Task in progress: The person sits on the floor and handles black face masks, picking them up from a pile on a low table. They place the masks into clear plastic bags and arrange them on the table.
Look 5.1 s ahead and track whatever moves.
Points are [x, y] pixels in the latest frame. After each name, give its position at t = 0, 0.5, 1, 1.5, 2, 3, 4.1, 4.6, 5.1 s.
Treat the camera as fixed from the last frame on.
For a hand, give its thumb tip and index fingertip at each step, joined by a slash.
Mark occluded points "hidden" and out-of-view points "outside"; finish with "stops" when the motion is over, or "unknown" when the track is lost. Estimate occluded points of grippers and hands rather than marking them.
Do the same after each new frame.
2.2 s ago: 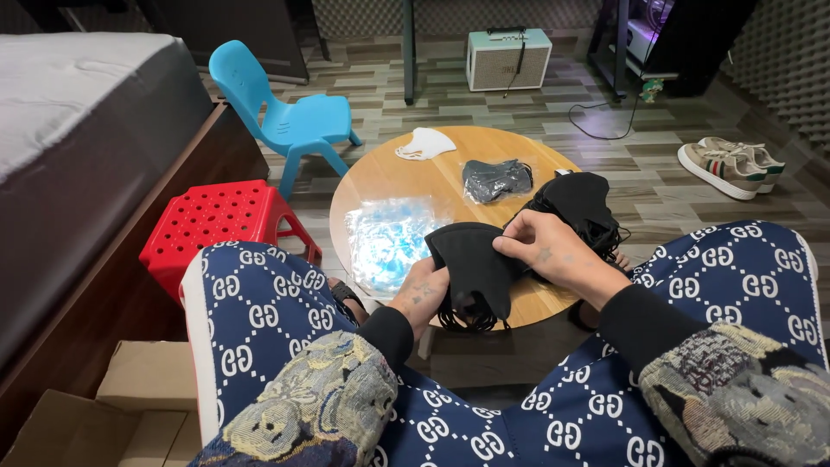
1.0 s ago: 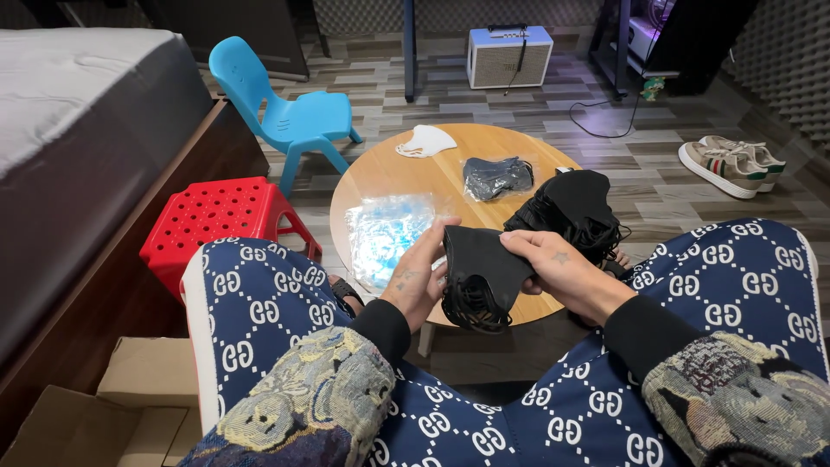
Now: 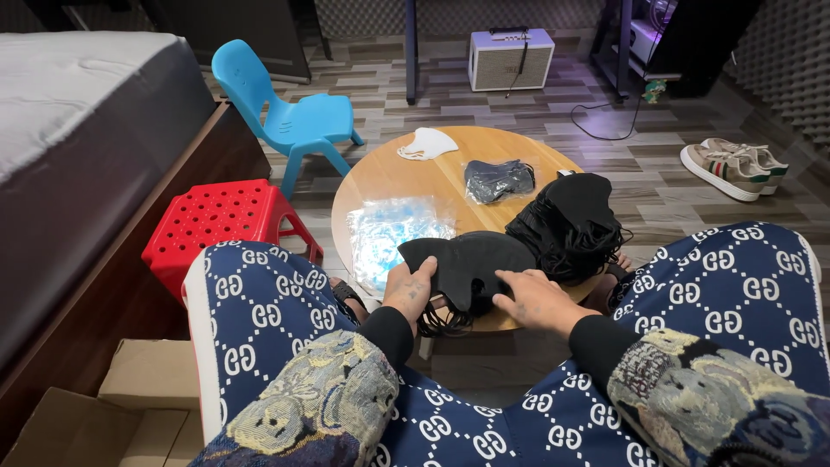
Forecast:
stack of black face masks: [444, 272] [447, 272] [450, 268] [449, 262] [471, 275] [486, 270] [438, 263] [442, 265] [447, 265]
black face mask: [502, 263] [499, 264] [516, 245] [484, 274] [477, 266] hidden hidden hidden hidden
left hand: [434, 250]/[422, 261] [438, 253]/[428, 263] [441, 248]/[429, 258] [447, 254]/[445, 252] [467, 248]/[463, 257] [444, 220]/[461, 216] [432, 250]/[427, 262] [439, 250]/[429, 262] [448, 250]/[436, 260]
right hand: [501, 295]/[501, 274] [515, 280]/[518, 281] [545, 236]/[550, 225] [516, 250]/[507, 255] [508, 246]/[516, 250] [507, 235]/[494, 254] [493, 292]/[496, 275] [516, 280]/[520, 283] [530, 256]/[539, 244]

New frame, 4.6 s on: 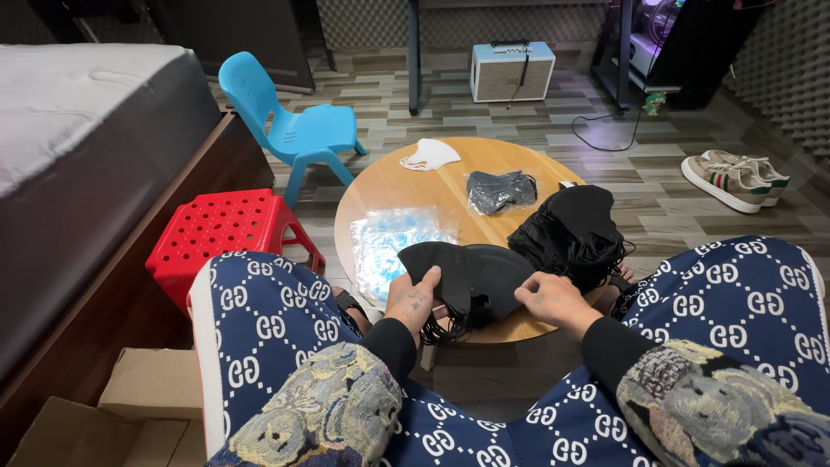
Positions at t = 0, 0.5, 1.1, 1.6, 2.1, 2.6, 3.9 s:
stack of black face masks: [444, 276] [449, 276] [445, 269] [469, 281] [474, 280] [485, 279] [448, 275]
black face mask: [502, 275] [500, 273] [493, 283] [478, 274] hidden hidden hidden
left hand: [440, 261]/[430, 273] [449, 261]/[437, 271] [447, 262]/[443, 266] [474, 265]/[466, 266] [465, 249]/[459, 260] [446, 228]/[459, 225] [443, 263]/[436, 274]
right hand: [518, 291]/[521, 294] [531, 267]/[540, 255] [527, 261]/[517, 260] [509, 268]/[519, 261] [503, 255]/[513, 253] [502, 245]/[492, 258] [498, 305]/[500, 287]

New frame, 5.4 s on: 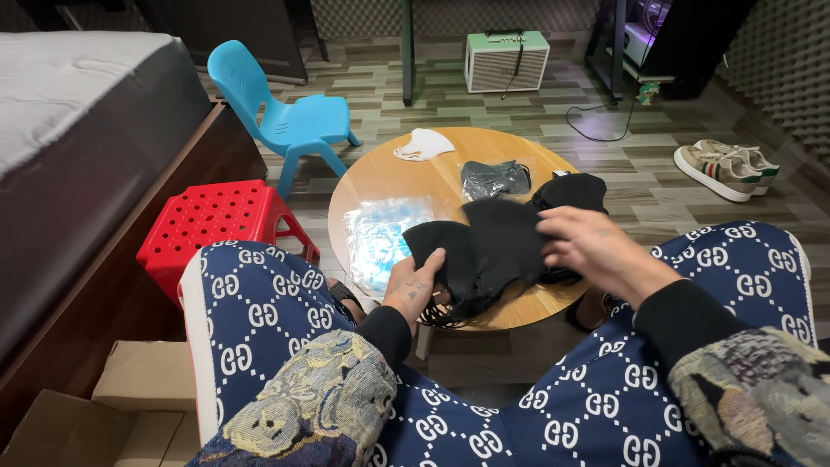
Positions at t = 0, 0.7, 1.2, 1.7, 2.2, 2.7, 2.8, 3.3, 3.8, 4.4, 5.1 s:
stack of black face masks: [444, 259] [466, 267] [477, 270] [478, 270] [474, 274] [440, 266] [440, 266] [439, 266] [441, 268] [438, 260] [466, 270]
black face mask: [503, 240] [475, 260] hidden hidden hidden hidden hidden hidden hidden hidden hidden
black face mask: hidden hidden hidden hidden hidden [498, 257] [498, 257] [495, 264] [500, 258] [493, 261] [476, 262]
left hand: [443, 249]/[434, 260] [447, 216]/[455, 241] [464, 239]/[464, 253] [438, 219]/[455, 217] [471, 252]/[464, 264] [431, 249]/[420, 257] [432, 248]/[420, 256] [434, 250]/[424, 257] [436, 252]/[427, 257] [446, 248]/[437, 254] [445, 227]/[454, 251]
right hand: [540, 225]/[535, 215] [508, 247]/[513, 245] [497, 233]/[495, 238] [501, 234]/[489, 255] [492, 236]/[486, 248] [495, 288]/[496, 270] [495, 292]/[496, 275] [516, 286]/[521, 282] [535, 255]/[543, 242] [529, 233]/[518, 229] [509, 244]/[508, 253]

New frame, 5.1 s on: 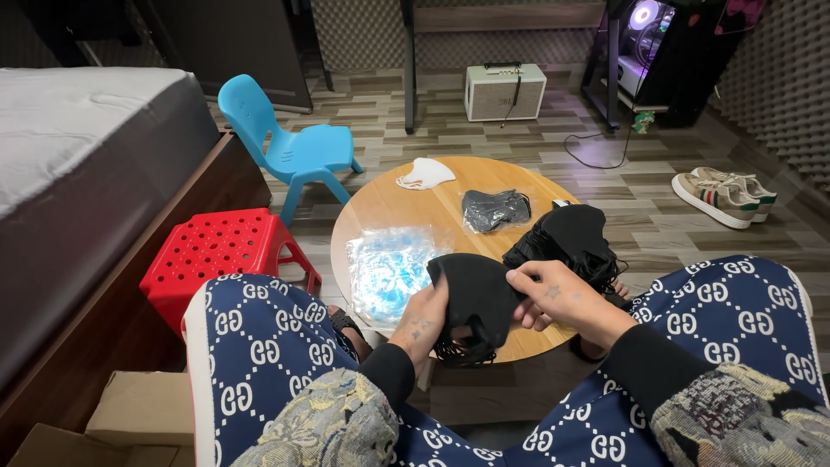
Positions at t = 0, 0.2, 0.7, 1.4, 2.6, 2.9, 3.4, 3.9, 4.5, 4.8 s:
stack of black face masks: [469, 302] [472, 306] [487, 307] [488, 304] [446, 296] [447, 296] [447, 295] [448, 290] [463, 300] [471, 301]
black face mask: hidden hidden hidden hidden [500, 288] [501, 290] [508, 276] [505, 282] [473, 291] [476, 292]
left hand: [448, 260]/[457, 282] [457, 256]/[456, 278] [469, 260]/[474, 269] [445, 253]/[458, 253] [447, 284]/[435, 294] [445, 286]/[436, 294] [447, 284]/[435, 292] [443, 281]/[432, 288] [461, 278]/[456, 289] [448, 247]/[449, 274]
right hand: [511, 276]/[511, 283] [513, 279]/[512, 288] [504, 265]/[497, 282] [507, 266]/[495, 283] [502, 316]/[509, 310] [508, 313]/[516, 310] [537, 272]/[541, 259] [525, 260]/[520, 252] [497, 277]/[506, 278] [495, 274]/[507, 265]

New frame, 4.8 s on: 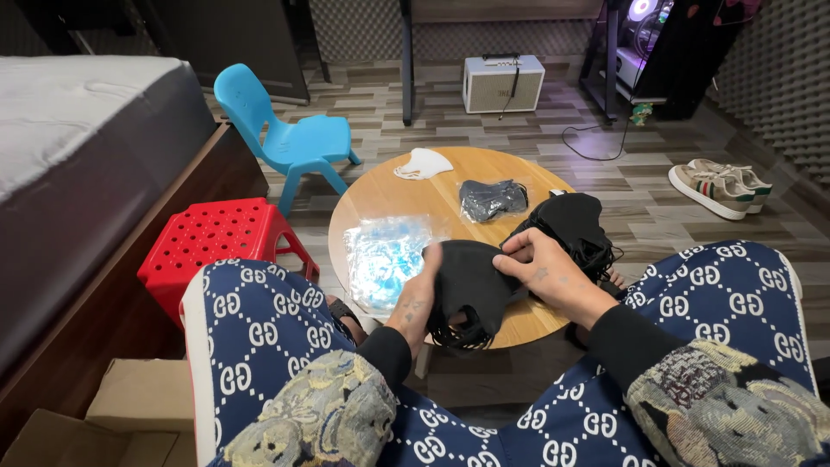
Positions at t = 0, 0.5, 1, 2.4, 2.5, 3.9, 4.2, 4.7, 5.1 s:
stack of black face masks: [468, 288] [476, 288] [471, 292] [439, 281] [439, 280] [442, 279] [455, 292] [462, 289] [468, 288]
black face mask: hidden hidden hidden [495, 278] [497, 279] [519, 277] [474, 285] [470, 279] [473, 278]
left hand: [445, 232]/[446, 261] [441, 234]/[446, 236] [429, 240]/[449, 240] [436, 268]/[427, 277] [437, 268]/[427, 278] [438, 267]/[430, 274] [452, 274]/[445, 279] [465, 272]/[458, 277] [454, 232]/[451, 258]
right hand: [492, 261]/[504, 253] [492, 250]/[489, 263] [485, 252]/[484, 282] [503, 299]/[509, 294] [504, 301]/[513, 298] [547, 244]/[535, 249] [508, 267]/[505, 264] [500, 265]/[506, 268] [498, 259]/[506, 260]

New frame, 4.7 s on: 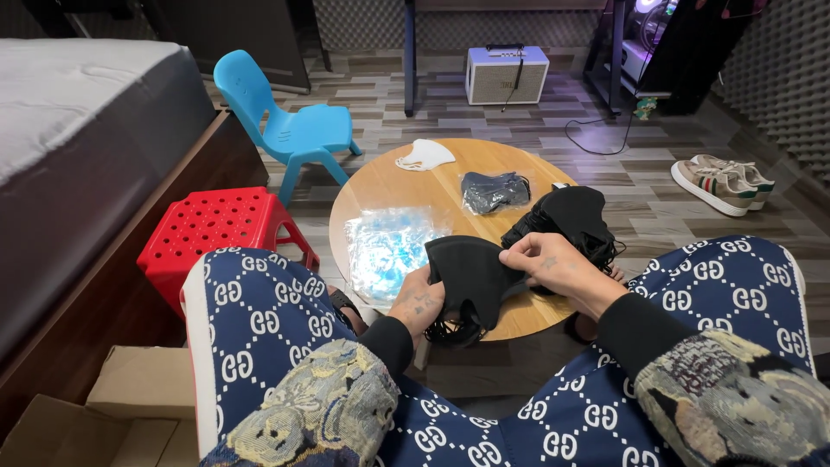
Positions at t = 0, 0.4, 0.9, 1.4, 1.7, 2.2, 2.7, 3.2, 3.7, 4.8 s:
stack of black face masks: [464, 283] [471, 281] [486, 284] [483, 285] [492, 286] [494, 279] [505, 287] [504, 288] [512, 281] [529, 247]
clear plastic bag: [390, 252] [390, 252] [390, 252] [390, 252] [390, 252] [390, 252] [390, 252] [404, 256] [416, 257] [453, 290]
left hand: [467, 265]/[461, 271] [458, 224]/[454, 252] [465, 238]/[462, 240] [441, 234]/[458, 234] [473, 255]/[462, 255] [476, 271]/[461, 275] [383, 292]/[367, 295] [365, 292]/[344, 292] [402, 236]/[389, 233] [450, 258]/[440, 256]
right hand: [503, 259]/[509, 262] [501, 253]/[509, 254] [500, 244]/[496, 262] [497, 242]/[492, 265] [500, 242]/[497, 254] [493, 263]/[498, 270] [507, 268]/[516, 277] [509, 269]/[516, 280] [515, 257]/[518, 270] [531, 238]/[535, 232]

